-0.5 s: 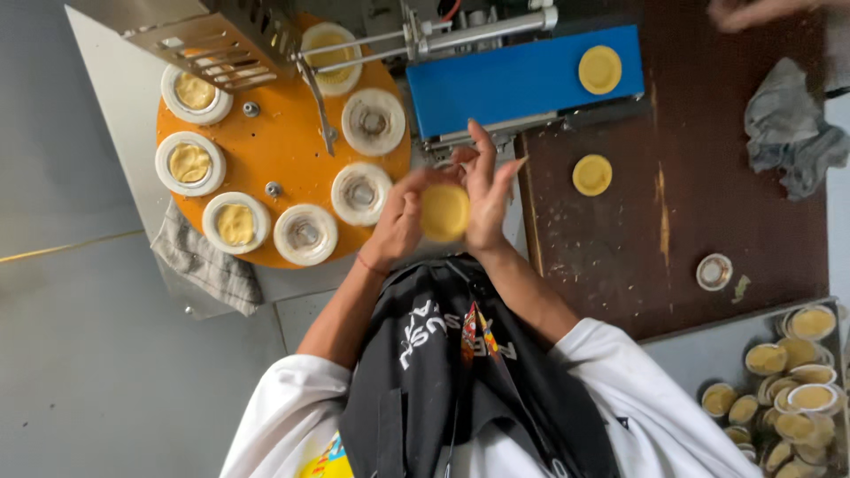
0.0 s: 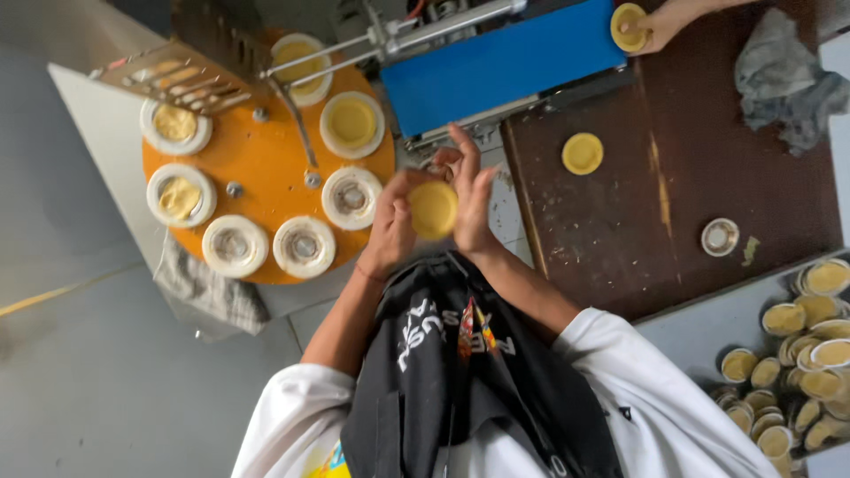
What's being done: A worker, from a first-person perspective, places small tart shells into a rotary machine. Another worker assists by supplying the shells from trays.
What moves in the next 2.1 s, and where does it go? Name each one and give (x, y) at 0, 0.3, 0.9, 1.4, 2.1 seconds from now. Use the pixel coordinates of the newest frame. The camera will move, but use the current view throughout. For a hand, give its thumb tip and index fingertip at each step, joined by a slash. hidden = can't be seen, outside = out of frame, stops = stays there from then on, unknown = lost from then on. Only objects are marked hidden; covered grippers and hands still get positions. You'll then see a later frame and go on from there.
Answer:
yellow tart shell: (432, 210) (458, 209) (585, 204) stops
yellow tart shell: (352, 123) (352, 123) (352, 123) (618, 3) (424, 187)
left hand: (395, 210)/(440, 181) (400, 165)/(402, 138) (472, 209)/(467, 204) (455, 187)/(448, 177) (397, 185)/(399, 137)
right hand: (502, 181)/(454, 137) (499, 179)/(464, 184) (586, 113)/(651, 84) (571, 48)/(649, 8) (426, 246)/(459, 125)

